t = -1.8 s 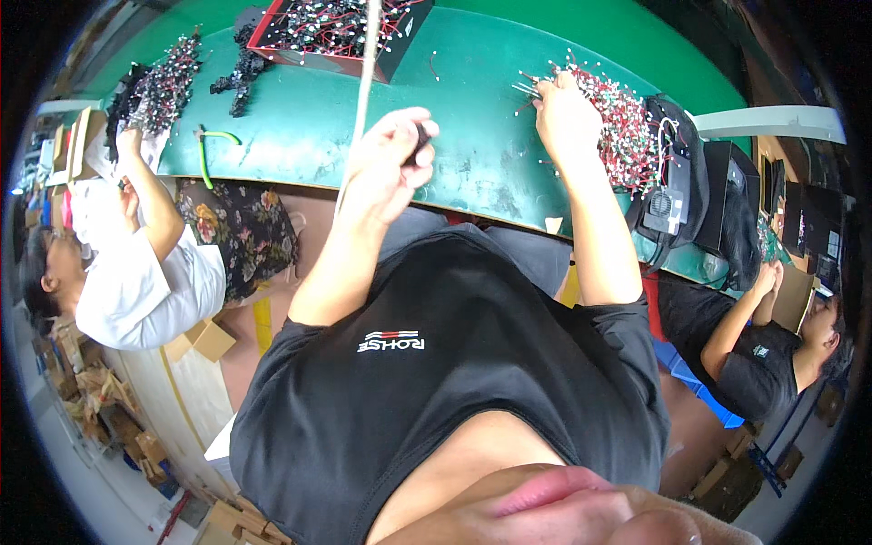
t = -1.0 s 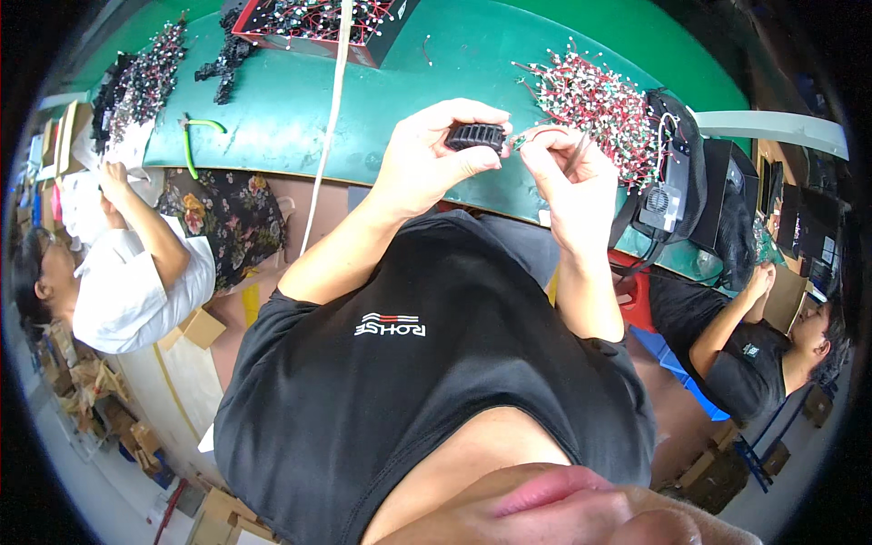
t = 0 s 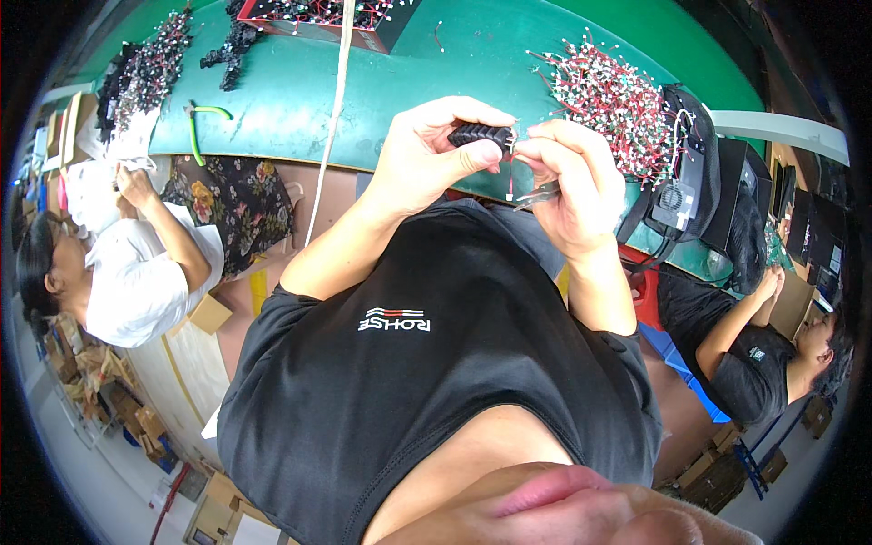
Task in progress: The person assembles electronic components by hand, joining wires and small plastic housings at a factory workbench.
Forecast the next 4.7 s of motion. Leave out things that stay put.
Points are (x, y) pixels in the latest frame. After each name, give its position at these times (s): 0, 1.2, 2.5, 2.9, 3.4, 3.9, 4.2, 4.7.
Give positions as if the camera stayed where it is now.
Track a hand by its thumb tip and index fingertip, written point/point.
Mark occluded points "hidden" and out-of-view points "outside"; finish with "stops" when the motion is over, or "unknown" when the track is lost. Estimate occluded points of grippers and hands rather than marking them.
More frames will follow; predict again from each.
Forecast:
metal tweezers: (538, 195) (520, 193) (526, 142) (512, 135) (512, 143) (510, 140) (502, 136) (549, 163)
stack of black plastic housings: (478, 136) (470, 134) (447, 120) (438, 123) (442, 125) (445, 133) (444, 130) (425, 117)
red wire with white connector: (511, 174) (519, 162) (480, 138) (494, 138) (501, 141) (501, 140) (498, 136) (478, 138)
left hand: (497, 154)/(503, 120) (492, 144)/(494, 114) (480, 116)/(490, 111) (478, 115)/(481, 103) (479, 118)/(485, 101) (478, 124)/(487, 107) (474, 119)/(480, 106) (467, 105)/(477, 87)
right hand: (525, 154)/(530, 140) (519, 149)/(515, 137) (535, 160)/(517, 148) (525, 160)/(504, 147) (523, 162)/(502, 147) (518, 161)/(503, 141) (507, 163)/(508, 131) (540, 146)/(540, 147)

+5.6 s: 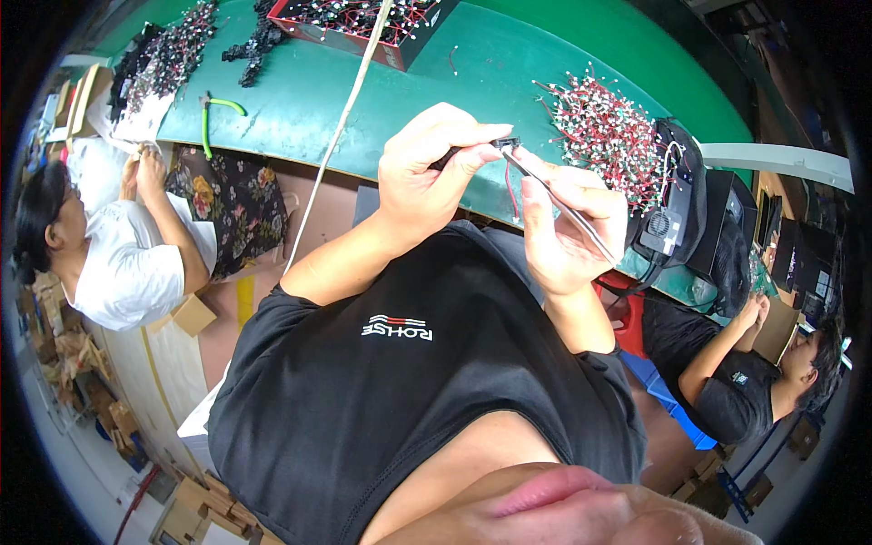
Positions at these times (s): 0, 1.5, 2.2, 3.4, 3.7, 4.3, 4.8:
metal tweezers: (560, 204) (565, 213) (620, 202) (615, 183) (613, 177) (544, 207) (529, 210)
stack of black plastic housings: (444, 158) (452, 161) hidden (499, 135) (498, 142) (488, 152) (486, 156)
red wire with white connector: hidden hidden hidden (571, 145) (556, 165) (527, 163) (522, 166)
left hand: (491, 150)/(501, 128) (499, 158)/(505, 141) outside (510, 149)/(529, 124) (509, 155)/(526, 123) (502, 162)/(514, 135) (506, 169)/(514, 146)
right hand: (520, 187)/(555, 180) (525, 180)/(547, 184) (632, 196)/(612, 189) (584, 149)/(572, 125) (559, 175)/(550, 145) (541, 172)/(539, 137) (537, 180)/(527, 130)

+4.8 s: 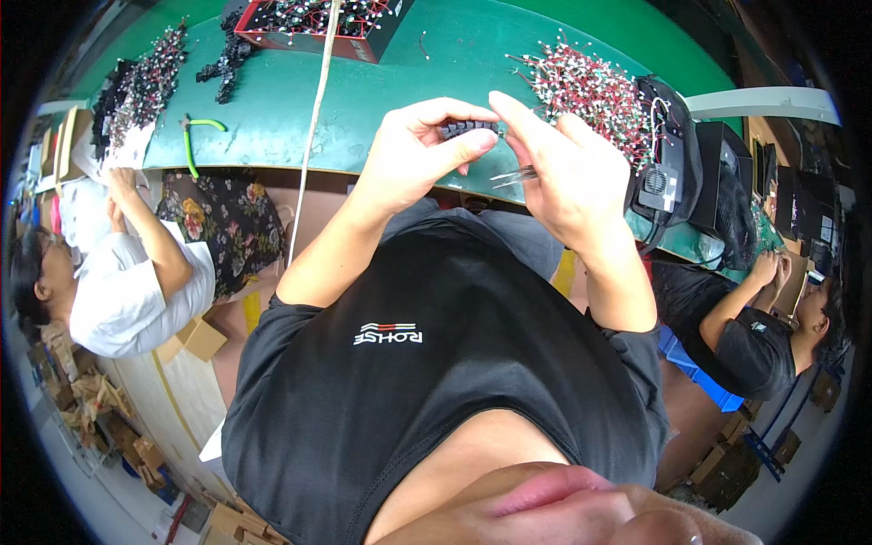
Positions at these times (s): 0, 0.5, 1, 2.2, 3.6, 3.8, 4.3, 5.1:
metal tweezers: (516, 177) (526, 173) (561, 164) (582, 126) (493, 135) stops
stack of black plastic housings: (466, 131) (463, 126) (485, 137) (433, 126) (417, 126) (419, 128) stops
red wire with white connector: (503, 134) (500, 135) (526, 141) (491, 140) (480, 130) (480, 132) (483, 142) (481, 131)
small black plastic housing: hidden hidden (500, 140) (481, 114) (468, 105) (469, 108) (473, 114) (464, 107)
left hand: (487, 141)/(493, 117) (482, 132)/(491, 118) (478, 135)/(498, 121) (472, 120)/(482, 109) (459, 119)/(464, 101) (459, 120)/(464, 102) (460, 126)/(471, 108) (454, 119)/(459, 98)
right hand: (522, 147)/(501, 95) (514, 141)/(508, 92) (521, 147)/(533, 90) (546, 141)/(543, 98) (508, 151)/(479, 139) (506, 154)/(479, 140) (503, 161)/(486, 145) (510, 166)/(496, 161)

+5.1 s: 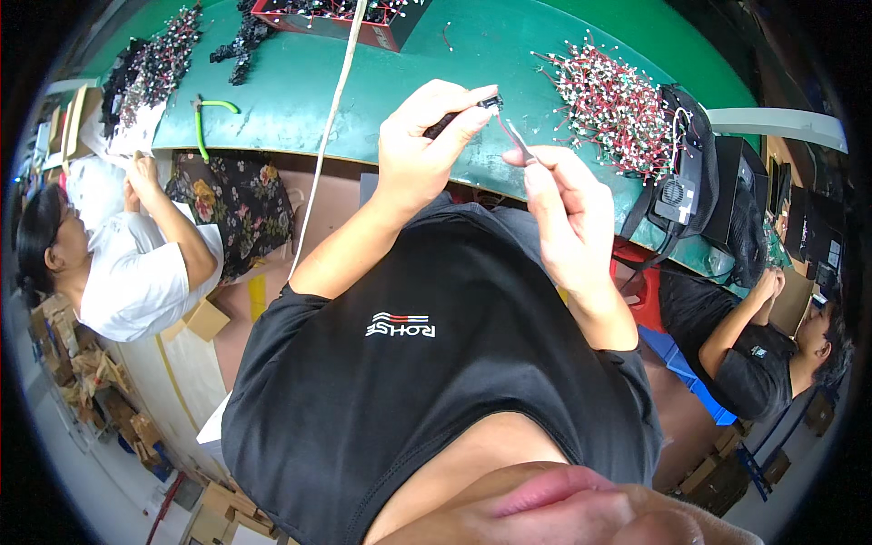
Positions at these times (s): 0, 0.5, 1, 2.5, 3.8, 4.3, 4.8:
metal tweezers: (518, 142) (565, 159) (554, 170) (623, 158) (596, 139) (588, 136) (575, 139)
stack of black plastic housings: (440, 127) (438, 140) (427, 139) hidden (504, 128) (498, 116) (498, 119)
red wire with white connector: (505, 129) (518, 154) (506, 170) hidden hidden hidden hidden
red wire with white connector: hidden hidden hidden hidden (573, 126) (560, 123) (552, 124)
left hand: (479, 114)/(485, 94) (487, 127)/(492, 102) (475, 130)/(484, 104) outside (536, 132)/(545, 132) (514, 136)/(524, 94) unknown
right hand: (534, 168)/(520, 161) (569, 166)/(581, 155) (541, 179)/(558, 163) (624, 168)/(633, 157) (557, 132)/(562, 111) (544, 128)/(543, 120) (529, 131)/(535, 129)

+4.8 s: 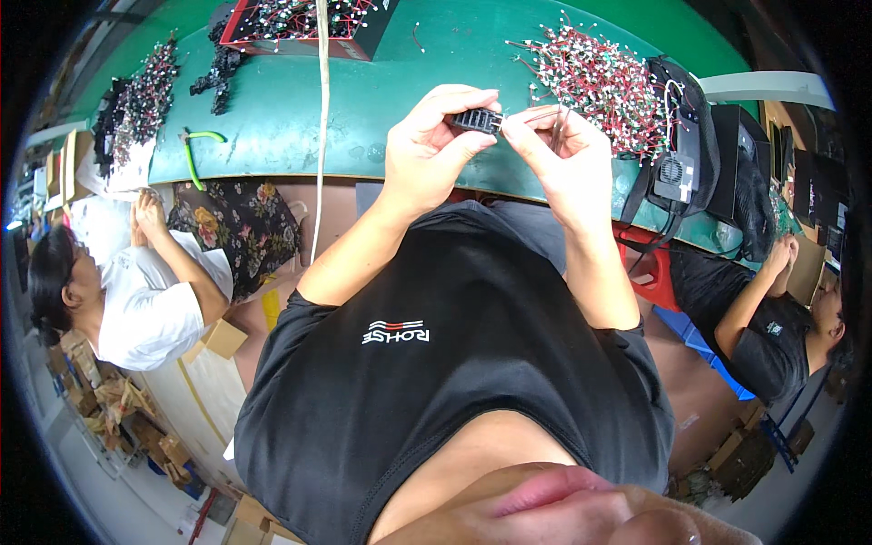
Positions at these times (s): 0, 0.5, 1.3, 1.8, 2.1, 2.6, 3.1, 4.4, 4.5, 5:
metal tweezers: (557, 129) (558, 128) (542, 123) (535, 118) (552, 126) (535, 121) (514, 126) (502, 135) (499, 136) (539, 112)
stack of black plastic housings: (475, 118) (474, 121) (468, 127) (468, 123) (448, 135) (441, 122) (435, 125) (439, 133) (439, 135) (432, 138)
red wire with white connector: (531, 117) (532, 119) (522, 120) (516, 114) (536, 113) (515, 109) (513, 97) (513, 117) (513, 118) hidden
small black plastic housing: hidden hidden hidden hidden (500, 110) (483, 103) (480, 103) (479, 113) (477, 115) hidden
right hand: (508, 127)/(514, 124) (509, 130)/(516, 130) (504, 136)/(507, 137) (495, 130)/(499, 131) (507, 121)/(509, 117) (515, 137)/(506, 128) (520, 148)/(500, 162) (510, 157)/(492, 147) (506, 156)/(494, 143) (544, 128)/(543, 126)

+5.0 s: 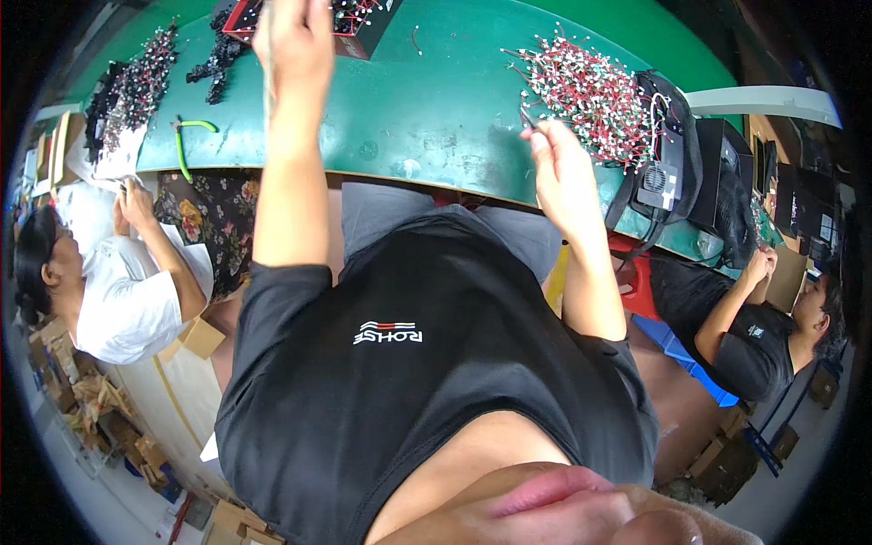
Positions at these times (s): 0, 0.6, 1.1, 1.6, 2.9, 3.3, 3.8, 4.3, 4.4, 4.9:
metal tweezers: (531, 120) (523, 88) (579, 62) (542, 66) (526, 67) (536, 54) (533, 113) (534, 97) (529, 94) (574, 86)
stack of black plastic housings: (427, 138) (419, 141) (495, 27) (505, 51) (515, 66) (523, 64) (517, 65) (506, 62) (502, 59) (494, 55)
red wire with white connector: hidden hidden (551, 55) (526, 53) (520, 57) (529, 66) (542, 79) (551, 67) stops
left hand: outside (398, 93)/(439, 108) (509, 32)/(511, 12) (500, 46)/(518, 38) (502, 54)/(518, 52) (514, 49)/(529, 49) (526, 75)/(541, 61) (530, 73)/(540, 60) (529, 70)/(536, 59) (523, 58)/(532, 54)
right hand: (536, 135)/(534, 133) (522, 99)/(538, 98) (557, 50)/(554, 40) (537, 59)/(537, 44) (534, 65)/(532, 58) (540, 59)/(540, 53) (561, 99)/(552, 82) (557, 85)/(553, 71) (553, 80)/(550, 68) (551, 68)/(549, 61)

